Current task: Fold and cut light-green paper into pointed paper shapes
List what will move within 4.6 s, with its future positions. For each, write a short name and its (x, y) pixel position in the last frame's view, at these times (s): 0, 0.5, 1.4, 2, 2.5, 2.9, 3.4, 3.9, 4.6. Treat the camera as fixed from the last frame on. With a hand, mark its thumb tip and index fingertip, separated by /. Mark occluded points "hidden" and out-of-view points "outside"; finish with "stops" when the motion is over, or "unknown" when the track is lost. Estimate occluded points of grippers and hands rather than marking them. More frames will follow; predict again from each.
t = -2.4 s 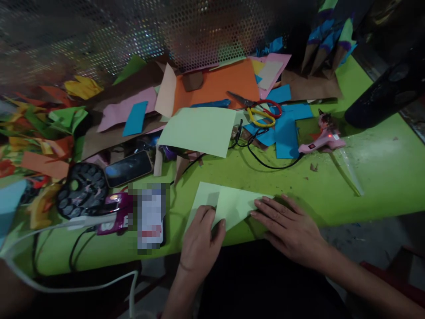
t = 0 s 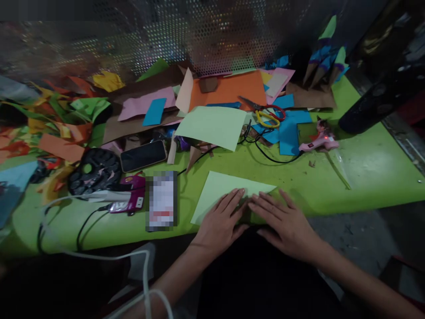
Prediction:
light-green paper sheet: (227, 191) (228, 191) (228, 196) (233, 193) (234, 200) (222, 197) (245, 212) (251, 204) (249, 199)
left hand: (246, 223)/(250, 199) (245, 227)/(249, 202) (210, 245)/(215, 227) (224, 223)/(229, 207) (218, 226)/(221, 211) (232, 228)/(236, 203) (232, 213)/(242, 208) (228, 191)/(239, 179) (230, 213)/(242, 201)
right hand: (262, 226)/(248, 205) (270, 214)/(261, 195) (277, 209)/(271, 192) (268, 210)/(261, 199) (266, 224)/(254, 216) (248, 244)/(231, 232) (261, 197)/(256, 168) (271, 188)/(263, 182) (293, 211)/(268, 198)

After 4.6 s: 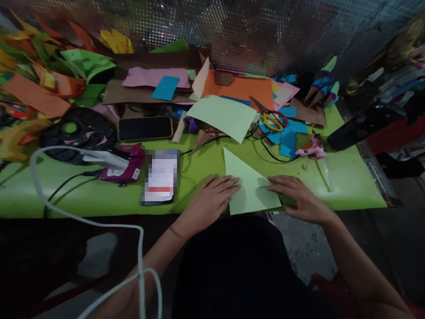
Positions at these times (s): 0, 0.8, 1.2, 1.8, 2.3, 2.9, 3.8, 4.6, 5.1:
light-green paper sheet: (249, 188) (249, 187) (245, 178) (245, 175) (244, 174) (244, 175) (244, 174) (244, 174) (249, 176)
left hand: (230, 198)/(242, 189) (226, 200)/(236, 193) (233, 203)/(234, 193) (232, 186)/(229, 190) (233, 186)/(236, 174) (259, 216)/(260, 191) (257, 213)/(260, 191) (231, 202)/(240, 188) (244, 187)/(251, 172)
right hand: (285, 203)/(266, 189) (283, 196)/(266, 186) (272, 186)/(267, 185) (267, 180)/(275, 186) (266, 181)/(273, 184) (266, 180)/(273, 185) (266, 205)/(257, 188) (271, 202)/(263, 186) (288, 148)/(283, 139)

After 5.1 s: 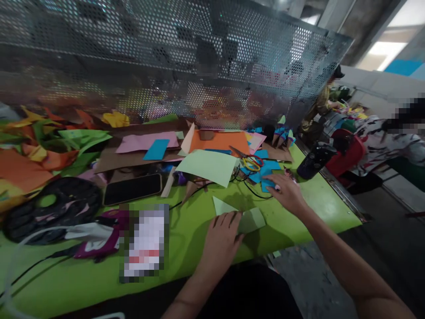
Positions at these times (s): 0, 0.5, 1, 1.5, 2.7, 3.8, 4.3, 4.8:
light-green paper sheet: (240, 218) (240, 220) (233, 217) (233, 223) (237, 223) (233, 224) stops
blue utility knife: (220, 152) (220, 152) (216, 152) (242, 135) (290, 233) (293, 237) (291, 241) (290, 244)
left hand: (238, 232)/(242, 214) (243, 237)/(243, 215) (240, 235)/(243, 215) (240, 246)/(243, 238) (239, 230)/(237, 227) (255, 259)/(258, 230) stops
right hand: (268, 186)/(262, 179) (249, 160)/(244, 157) (226, 156)/(219, 150) (252, 145)/(249, 136) (301, 237)/(287, 225) (302, 244)/(289, 232) (300, 247)/(287, 234) (299, 251)/(286, 237)

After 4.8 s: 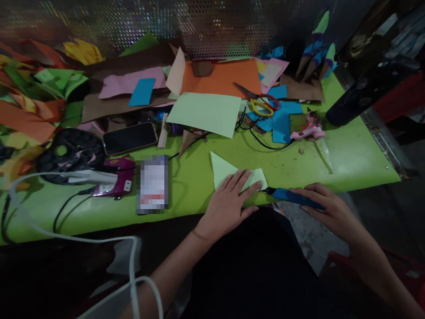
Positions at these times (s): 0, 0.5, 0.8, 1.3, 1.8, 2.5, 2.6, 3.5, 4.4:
blue utility knife: (294, 198) (294, 199) (294, 199) (287, 200) (286, 200) (274, 203) (272, 203) (264, 207) (232, 84)
left hand: (257, 207)/(261, 183) (260, 206)/(263, 181) (260, 205)/(262, 180) (262, 205)/(264, 179) (242, 197)/(251, 179) (256, 205)/(254, 176) (257, 204)/(255, 175) (231, 191)/(242, 176) (237, 191)/(229, 166)
right hand: (304, 204)/(291, 190) (305, 207)/(294, 191) (305, 208)/(294, 193) (297, 207)/(286, 193) (296, 208)/(285, 193) (286, 211)/(274, 196) (284, 210)/(272, 196) (275, 214)/(262, 198) (243, 96)/(237, 80)

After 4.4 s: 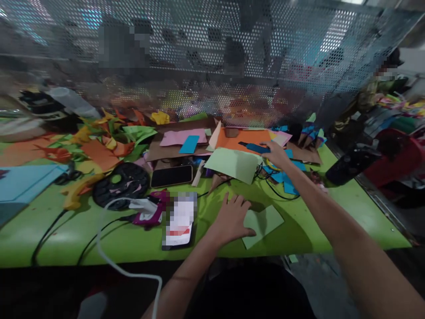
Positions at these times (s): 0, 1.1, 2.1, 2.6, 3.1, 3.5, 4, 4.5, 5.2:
light-green paper sheet: (252, 223) (245, 199) (264, 215) (262, 222) (267, 209) (264, 219) (261, 218) (261, 215) (261, 214)
narrow light-green paper strip: (267, 223) (253, 138) (242, 145) stops
left hand: (256, 235)/(249, 209) (240, 193)/(238, 197) (252, 220)/(251, 207) (250, 214)/(249, 202) (246, 232)/(256, 210) (250, 240)/(263, 226) (253, 235)/(258, 233) (244, 215)/(242, 215) (242, 213)/(240, 205)
right hand: (263, 155)/(259, 145) (264, 142)/(267, 135) (279, 198)/(281, 198) (283, 219)/(280, 204) (285, 218)/(284, 201) (286, 227)/(282, 205) (281, 235)/(274, 233) (275, 212)/(275, 212) (274, 210)/(274, 204)

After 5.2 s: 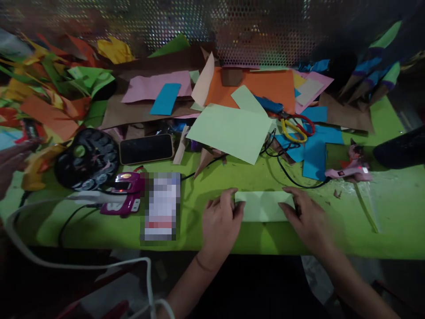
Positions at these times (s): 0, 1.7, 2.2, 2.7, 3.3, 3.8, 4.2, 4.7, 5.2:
light-green paper sheet: (264, 206) (269, 208) (264, 211) (266, 208) (266, 208) (267, 210) (264, 216) (253, 210) (263, 233)
left hand: (239, 202)/(237, 193) (246, 207)/(250, 204) (265, 251)/(269, 219) (264, 251)/(262, 219) (256, 255)/(259, 220) (246, 258)/(247, 222) (245, 258)/(248, 223) (242, 252)/(242, 219) (228, 237)/(242, 228)

